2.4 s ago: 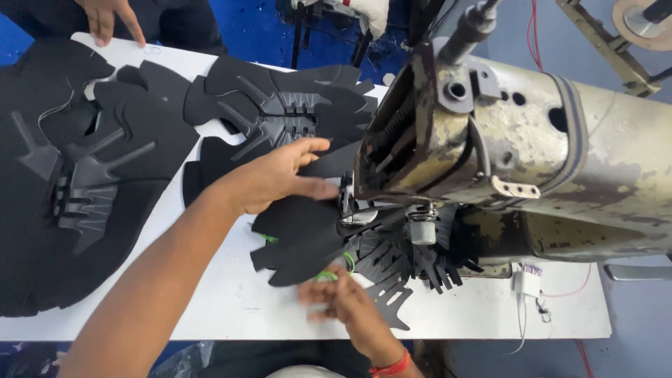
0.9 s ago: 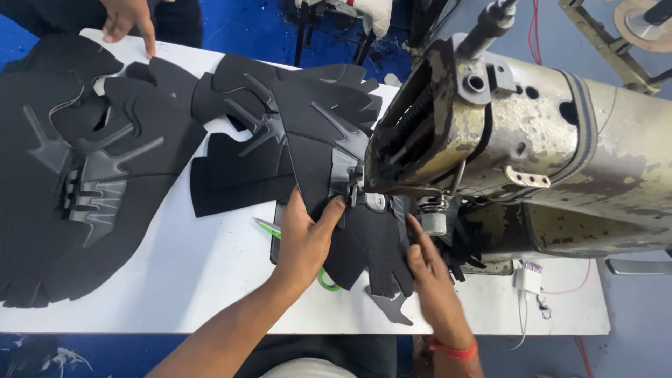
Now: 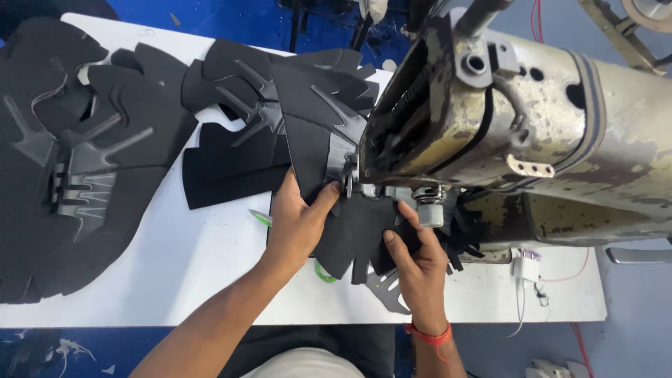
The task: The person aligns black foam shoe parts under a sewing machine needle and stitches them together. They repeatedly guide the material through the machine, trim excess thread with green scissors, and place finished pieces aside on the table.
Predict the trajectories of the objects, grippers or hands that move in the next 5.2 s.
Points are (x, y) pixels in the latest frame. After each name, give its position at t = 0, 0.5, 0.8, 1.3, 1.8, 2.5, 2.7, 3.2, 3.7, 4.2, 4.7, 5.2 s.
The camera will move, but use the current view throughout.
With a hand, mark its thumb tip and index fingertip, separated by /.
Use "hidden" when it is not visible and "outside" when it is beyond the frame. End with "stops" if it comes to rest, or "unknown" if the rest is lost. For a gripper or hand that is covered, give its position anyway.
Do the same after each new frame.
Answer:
black shoe upper with grey trim: (336, 178) (338, 181) (336, 190) (300, 199) (298, 199) (324, 161) (339, 168) (338, 178) (340, 169) (343, 168) (292, 136) (304, 154)
left hand: (337, 186)/(328, 163) (337, 181)/(334, 166) (327, 186)/(332, 179) (350, 222)/(351, 221) (355, 220)/(355, 220) (344, 199)/(330, 182) (342, 200)/(332, 156) (335, 203)/(288, 134) (352, 211)/(345, 158) (344, 203)/(346, 139) (328, 208)/(307, 153) (304, 296)/(307, 288)
right hand: (389, 238)/(398, 212) (387, 248)/(408, 217) (400, 243)/(414, 218) (426, 194)/(434, 167) (414, 192)/(425, 170) (408, 223)/(410, 214) (395, 244)/(397, 235) (405, 240)/(405, 226) (391, 246)/(399, 222) (391, 236)/(398, 228) (421, 178)/(425, 176) (351, 311)/(351, 306)

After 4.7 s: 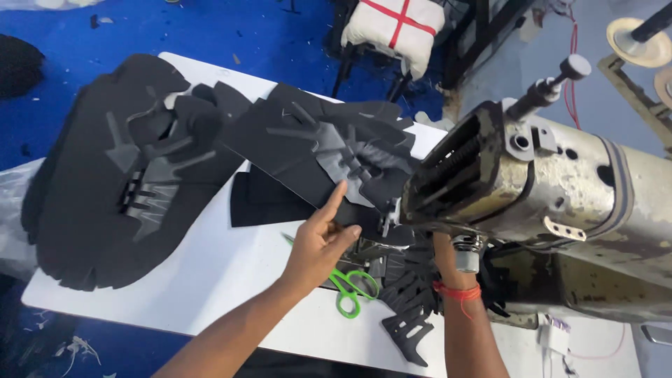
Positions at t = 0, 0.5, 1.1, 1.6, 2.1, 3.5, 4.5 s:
black shoe upper with grey trim: (326, 168) (333, 185) stops
left hand: (357, 234)/(343, 183) (320, 318)/(324, 311) (330, 333)/(330, 323) (331, 333)/(330, 326) (328, 329)/(327, 319) (329, 333)/(304, 346) (326, 334)/(318, 338)
right hand: (440, 219)/(443, 218) (359, 344)/(359, 339) (337, 335)/(340, 333) (336, 333)/(341, 333) (337, 331)/(342, 330) (338, 326)/(343, 324) (333, 316)/(336, 314)

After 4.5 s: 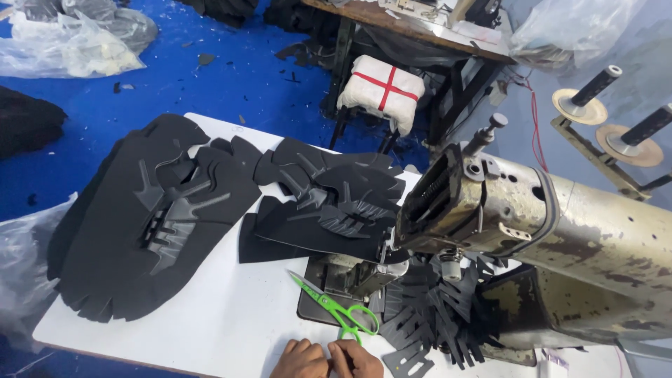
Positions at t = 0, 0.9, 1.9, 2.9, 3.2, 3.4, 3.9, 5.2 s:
left hand: (325, 368)/(316, 372) (324, 363)/(318, 365) (326, 358)/(316, 368) (328, 364)/(320, 367) (327, 358)/(318, 364) (330, 361)/(319, 364) (329, 362)/(320, 365) (330, 355)/(318, 364)

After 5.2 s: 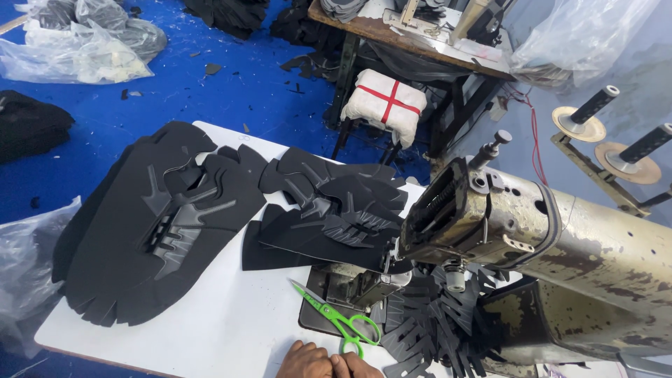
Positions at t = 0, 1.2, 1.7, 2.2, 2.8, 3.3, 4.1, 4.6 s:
grey slotted lace overlay piece: (406, 370) (406, 370) (406, 370) (406, 370) outside (403, 373) (376, 372) (382, 353)
left hand: (329, 366)/(318, 375) (336, 373)/(323, 377) (338, 373)/outside (341, 375)/outside (347, 377)/outside (350, 371)/outside (367, 367)/(366, 359) (241, 273)/(242, 273)
right hand: (336, 356)/(341, 361) (343, 352)/(344, 355) (344, 354)/(347, 358) (367, 367)/(368, 365) (420, 366)/(431, 360) outside/(412, 366) (435, 357)/(436, 341) (395, 352)/(391, 347)

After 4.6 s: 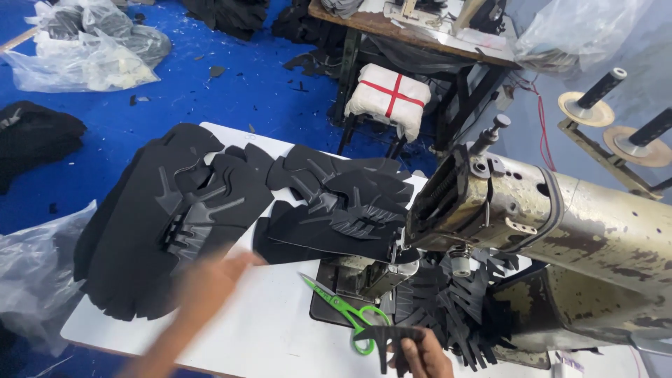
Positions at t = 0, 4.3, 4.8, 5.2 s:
black shoe upper with grey trim: (176, 226) (394, 356) (391, 366) (383, 356)
grey slotted lace overlay piece: (391, 343) hidden outside (375, 370)
left hand: (250, 266)/(251, 266) (377, 359)/(380, 321) (380, 359)/(381, 348) (378, 354)/(365, 353)

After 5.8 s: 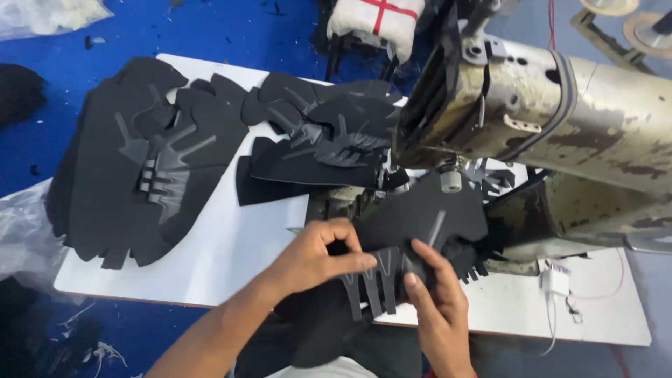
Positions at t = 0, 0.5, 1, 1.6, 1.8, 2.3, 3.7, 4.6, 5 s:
black shoe upper with grey trim: (376, 268) (368, 250) (366, 247) (368, 256) (363, 261) (348, 264) (348, 252) stops
grey slotted lace overlay piece: (372, 277) (364, 264) (366, 264) (363, 274) (355, 281) (340, 285) (344, 276) stops
left hand: (371, 267)/(358, 266) (364, 254)/(344, 256) (363, 249)/(341, 251) (363, 259)/(346, 215) (361, 267)/(350, 242) (345, 269)/(351, 240) (349, 263)/(350, 235) (351, 268)/(351, 231) (353, 266)/(352, 240)
right hand: (411, 278)/(414, 246) (413, 250)/(400, 229) (403, 254)/(399, 228) (384, 278)/(401, 238) (380, 287)/(396, 249) (408, 259)/(410, 241) (387, 269)/(393, 239) (368, 283)/(378, 245) (385, 271)/(378, 247)

